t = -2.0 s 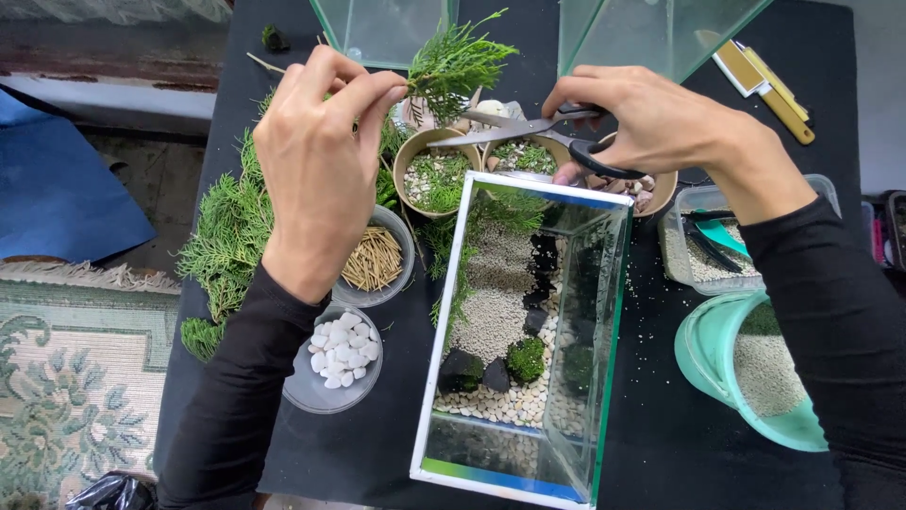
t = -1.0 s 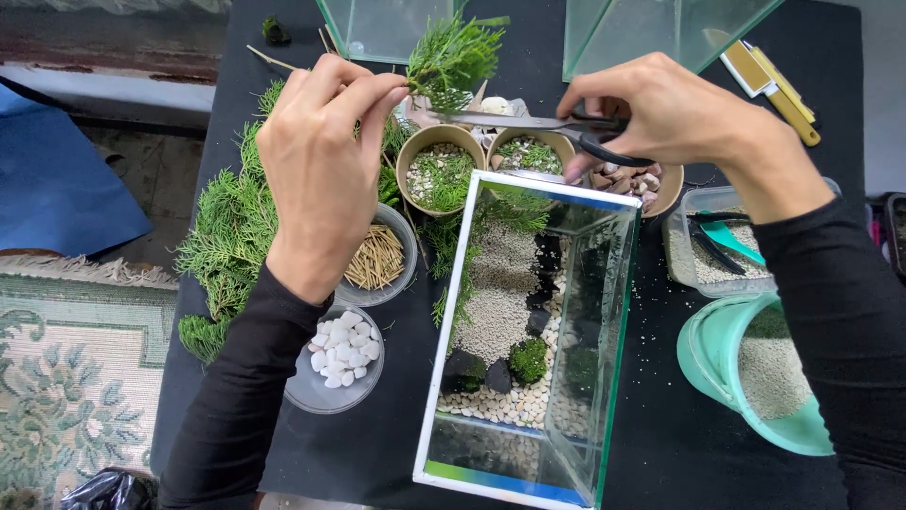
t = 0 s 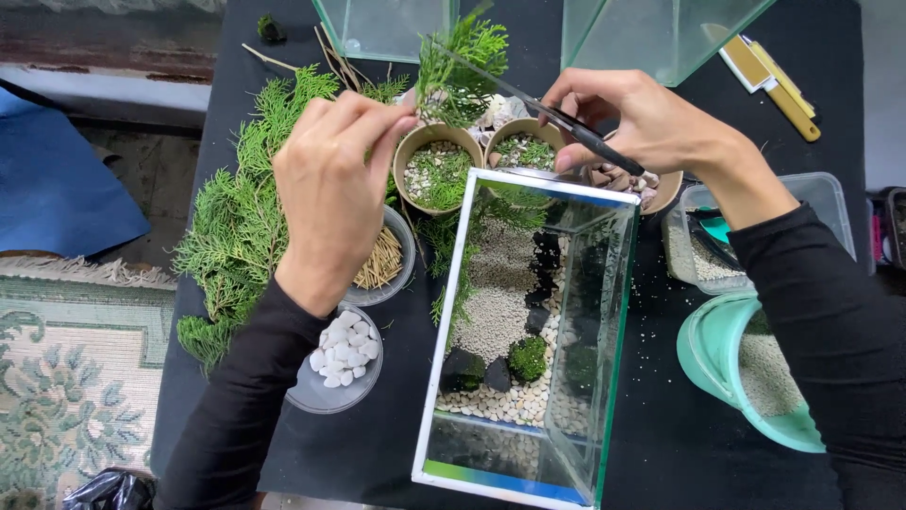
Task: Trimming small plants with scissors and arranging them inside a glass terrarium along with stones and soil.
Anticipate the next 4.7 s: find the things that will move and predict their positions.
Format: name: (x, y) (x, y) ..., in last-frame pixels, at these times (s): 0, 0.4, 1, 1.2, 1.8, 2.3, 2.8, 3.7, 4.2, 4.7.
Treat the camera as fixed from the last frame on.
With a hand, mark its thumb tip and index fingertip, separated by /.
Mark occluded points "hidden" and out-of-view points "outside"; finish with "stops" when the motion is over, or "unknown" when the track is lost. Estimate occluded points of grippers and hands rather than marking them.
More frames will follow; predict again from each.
black-handled scissors: (545, 111) (549, 123) (550, 125) (558, 108) (544, 122) (561, 129) (548, 128) (538, 115) (549, 105) (544, 121)
small green conifer sprig: (459, 71) (453, 102) (439, 118) (433, 123) (442, 135) (439, 130) (447, 140) (442, 147) stops
left hand: (412, 126)/(401, 100) (406, 143)/(401, 132) (392, 144)/(389, 130) (384, 139)/(384, 127) (395, 141)/(396, 131) (391, 141)/(392, 123) (405, 145)/(403, 124) (399, 150)/(397, 131) stops
right hand: (555, 172)/(549, 128) (559, 178)/(550, 139) (568, 183)/(568, 149) (576, 171)/(566, 128) (562, 178)/(549, 137) (580, 182)/(558, 151) (566, 181)/(547, 151) (564, 175)/(541, 118) (577, 170)/(549, 113) (579, 171)/(544, 131)

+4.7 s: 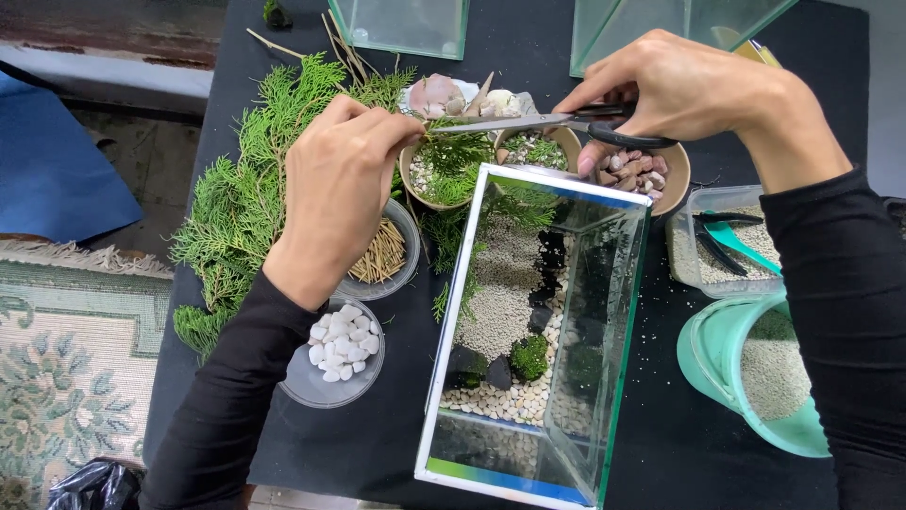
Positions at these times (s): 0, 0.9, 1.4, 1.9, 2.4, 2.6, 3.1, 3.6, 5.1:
black-handled scissors: (558, 118) (567, 110) (558, 117) (550, 109) (572, 87) (583, 89) (597, 78) (603, 137) (609, 99)
small green conifer sprig: (456, 144) (443, 114) (443, 101) (439, 98) (430, 97) (423, 98) (439, 93) (454, 84) (439, 105)
left hand: (416, 146)/(414, 126) (391, 121)/(391, 111) (395, 113)/(389, 114) (398, 118)/(390, 115) (381, 114)/(381, 116) (374, 105)/(373, 108) (391, 110)/(386, 113) (403, 112)/(396, 114) (384, 113)/(387, 118)
right hand: (591, 170)/(557, 128) (596, 169)/(561, 117) (574, 176)/(543, 123) (563, 169)/(534, 125) (581, 151)/(554, 95) (600, 161)/(583, 90) (639, 140)/(611, 84) (628, 194)/(592, 146) (647, 161)/(616, 92)

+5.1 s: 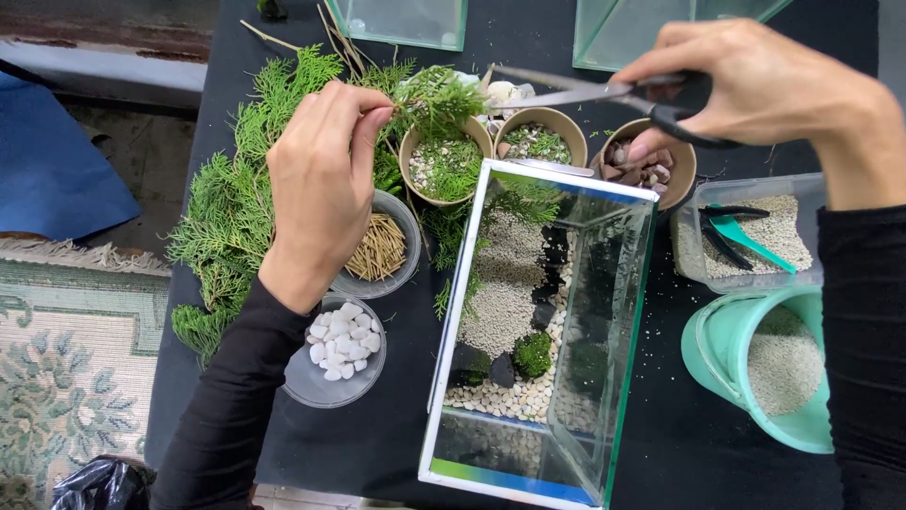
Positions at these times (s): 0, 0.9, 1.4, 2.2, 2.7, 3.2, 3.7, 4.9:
black-handled scissors: (612, 91) (570, 108) (565, 112) (565, 118) (586, 109) (605, 100) (613, 102) (600, 114)
small green conifer sprig: (437, 99) (457, 124) (457, 127) (454, 123) (447, 118) (440, 107) (442, 101) (441, 112)
left hand: (380, 108)/(384, 113) (413, 137)/(412, 125) (409, 137)/(409, 131) (408, 136)/(408, 133) (399, 134)/(399, 132) (381, 119)/(386, 122) (387, 119)/(391, 124) (389, 112)/(390, 128)
right hand: (651, 155)/(619, 84) (605, 168)/(572, 102) (601, 163)/(567, 111) (605, 149)/(570, 111) (623, 151)/(589, 102) (640, 165)/(603, 92) (648, 151)/(611, 88) (632, 174)/(610, 110)

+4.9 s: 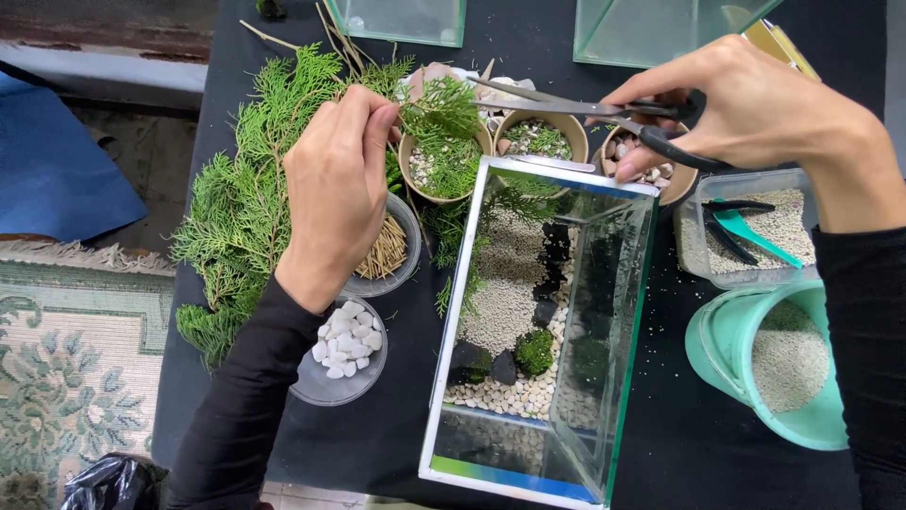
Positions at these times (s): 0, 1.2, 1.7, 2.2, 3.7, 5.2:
black-handled scissors: (600, 111) (605, 106) (582, 113) (591, 109) (595, 129) (571, 118)
small green conifer sprig: (439, 111) (442, 112) (446, 116) (441, 112) (454, 92) (452, 79)
left hand: (387, 111)/(388, 128) (391, 108)/(392, 127) (400, 112)/(398, 127) (391, 109)/(388, 126) (404, 117)/(406, 100) (405, 120)/(402, 110)
right hand: (633, 171)/(611, 106) (645, 170)/(606, 95) (624, 154)/(588, 106) (632, 152)/(598, 100) (623, 186)/(583, 138) (603, 170)/(577, 137)

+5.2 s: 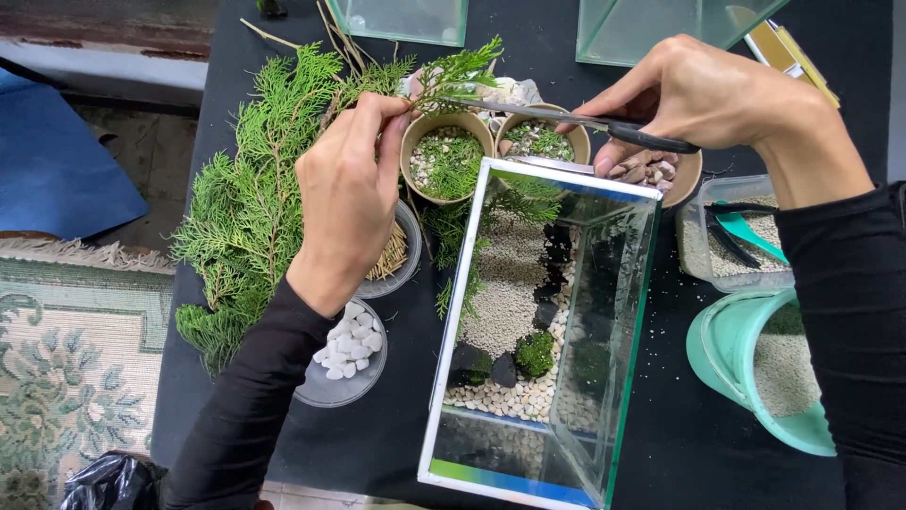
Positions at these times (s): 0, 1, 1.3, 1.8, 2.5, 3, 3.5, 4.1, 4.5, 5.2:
black-handled scissors: (573, 118) (584, 115) (574, 119) (573, 118) (583, 119) (618, 107) (629, 102) (594, 106) (596, 100) (598, 96)
small green conifer sprig: (453, 78) (452, 74) (461, 84) (464, 81) (456, 76) (454, 91) (446, 94) stops
left hand: (405, 120)/(402, 110) (405, 120)/(401, 113) (412, 123)/(409, 118) (415, 124)/(409, 118) (405, 119)/(402, 114) (401, 119)/(398, 116) (393, 114)/(388, 117) (392, 114)/(390, 118) (387, 114)/(384, 119) (383, 113)/(384, 117)
right hand: (604, 171)/(578, 137) (610, 176)/(575, 124) (603, 178)/(571, 125) (606, 176)/(569, 134) (622, 177)/(584, 136) (666, 158)/(624, 95) (663, 166)/(633, 93) (631, 137)/(603, 94) (629, 134)/(606, 88) (634, 125)/(604, 83)

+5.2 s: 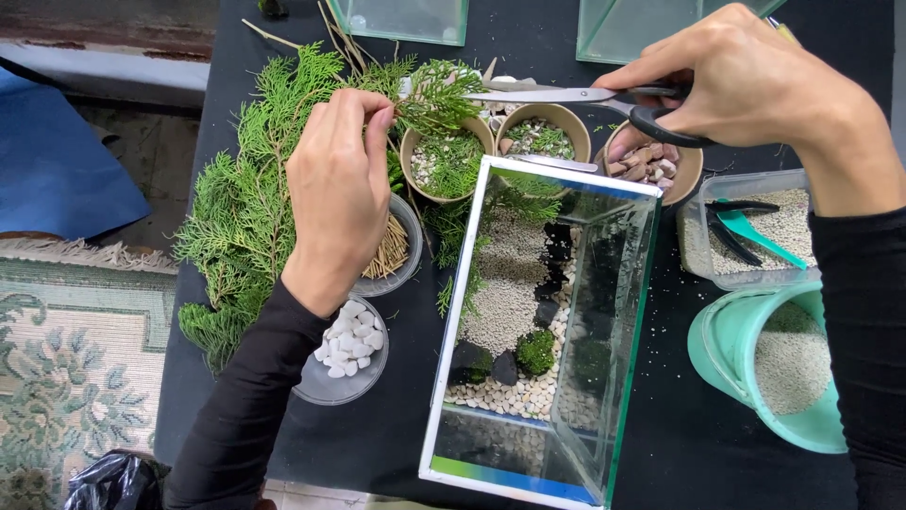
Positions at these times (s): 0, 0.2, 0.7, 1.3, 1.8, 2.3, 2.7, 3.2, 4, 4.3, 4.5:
black-handled scissors: (597, 95) (594, 93) (612, 84) (600, 98) (617, 78) (617, 83) (627, 76) (630, 93) (616, 89) (609, 88) (608, 83)
small green conifer sprig: (440, 98) (437, 98) (439, 99) (443, 112) (439, 100) (446, 110) (447, 88) (453, 105) (454, 115) stops
left hand: (383, 113)/(384, 117) (383, 112)/(382, 115) (383, 113)/(383, 119) (392, 115)/(389, 118) (387, 113)/(389, 109) (388, 120)/(392, 112) (400, 132)/(406, 113) (399, 126)/(404, 107) (406, 128)/(408, 98) (413, 133)/(412, 100) (406, 129)/(407, 103)
right hand: (634, 124)/(603, 82) (645, 114)/(607, 78) (649, 139)/(613, 74) (643, 122)/(610, 83) (658, 118)/(621, 64) (667, 118)/(627, 72) (674, 106)/(636, 64) (672, 123)/(639, 75) (666, 119)/(626, 71) (658, 121)/(617, 72) (653, 122)/(618, 68)

